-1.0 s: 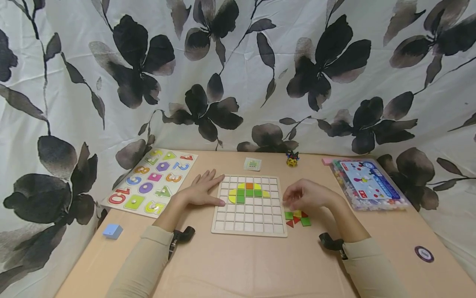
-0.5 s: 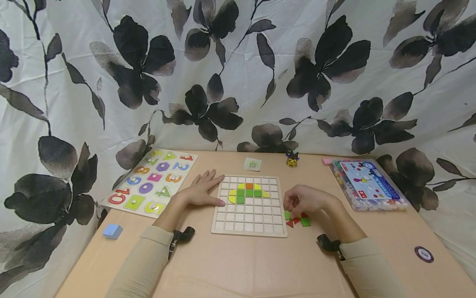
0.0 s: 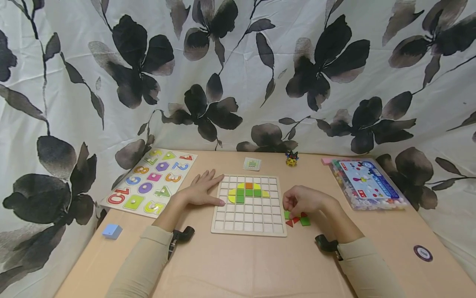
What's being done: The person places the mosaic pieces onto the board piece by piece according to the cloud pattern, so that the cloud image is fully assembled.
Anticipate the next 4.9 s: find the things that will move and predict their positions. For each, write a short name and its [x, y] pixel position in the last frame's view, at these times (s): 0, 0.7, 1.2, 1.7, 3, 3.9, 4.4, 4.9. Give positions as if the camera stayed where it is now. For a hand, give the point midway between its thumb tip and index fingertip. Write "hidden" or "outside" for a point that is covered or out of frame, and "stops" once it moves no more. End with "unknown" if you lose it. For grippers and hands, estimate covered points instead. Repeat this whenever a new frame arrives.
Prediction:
green square tile: [287, 215] [288, 212] [288, 211] [284, 204] [250, 198] stops
right hand: [287, 215] [288, 214] [287, 213] [282, 203] [248, 200] [244, 202] [256, 189] [278, 187]

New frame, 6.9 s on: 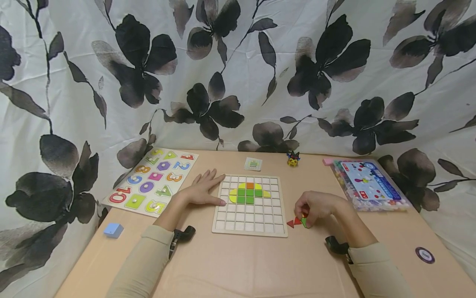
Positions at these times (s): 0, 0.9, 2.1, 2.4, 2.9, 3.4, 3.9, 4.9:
green square tile: [304, 221] [303, 216] [279, 187] [271, 185] [261, 190] [259, 199] stops
right hand: [303, 225] [303, 217] [278, 188] [271, 187] [260, 192] [258, 201] [258, 202] [262, 194]

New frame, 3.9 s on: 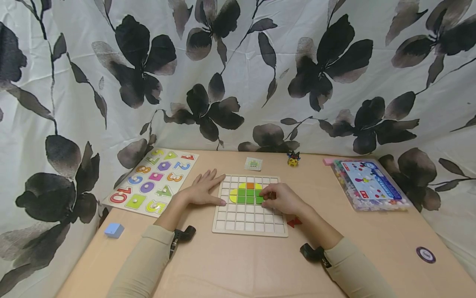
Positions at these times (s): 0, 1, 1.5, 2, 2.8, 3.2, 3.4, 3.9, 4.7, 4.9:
right hand: [259, 201] [262, 194] [274, 188] [290, 198] [297, 215] [297, 216] [297, 215] [293, 209] [288, 201] [286, 197]

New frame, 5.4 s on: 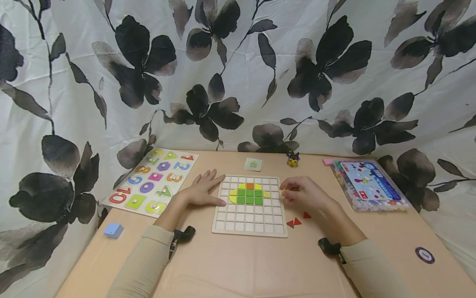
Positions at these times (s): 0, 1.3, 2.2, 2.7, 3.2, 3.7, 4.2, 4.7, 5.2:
right hand: [280, 194] [264, 202] [266, 195] [279, 191] [297, 196] [306, 210] [307, 217] [304, 214] [300, 211]

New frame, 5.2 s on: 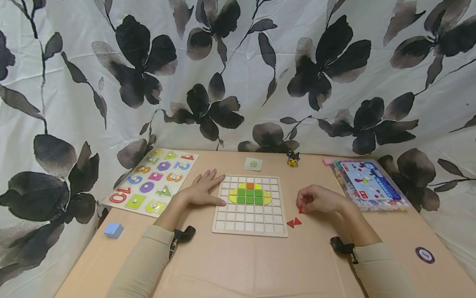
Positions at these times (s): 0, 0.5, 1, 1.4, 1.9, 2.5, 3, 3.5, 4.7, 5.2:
red triangle tile: [301, 209] [292, 197] [275, 193] [262, 196] [246, 200] [241, 207] stops
right hand: [300, 210] [292, 197] [274, 196] [261, 197] [245, 201] [239, 209] [239, 212] [238, 211] [267, 194] [289, 205]

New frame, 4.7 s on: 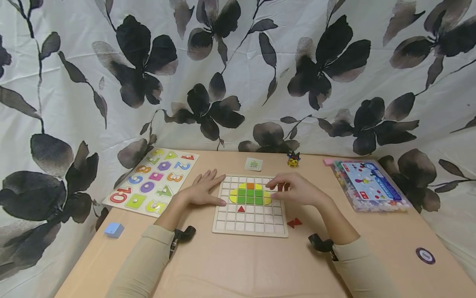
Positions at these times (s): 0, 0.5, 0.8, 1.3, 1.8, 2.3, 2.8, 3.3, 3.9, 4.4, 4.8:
red triangle tile: [297, 222] [297, 222] [297, 222] [297, 221] [295, 215] [293, 215] [292, 209] [280, 200] [264, 197] [254, 201] [250, 206]
right hand: [267, 194] [289, 206] [296, 218] [297, 222] [295, 218] [294, 215] [291, 210] [279, 202] [263, 198] [253, 203] [249, 207]

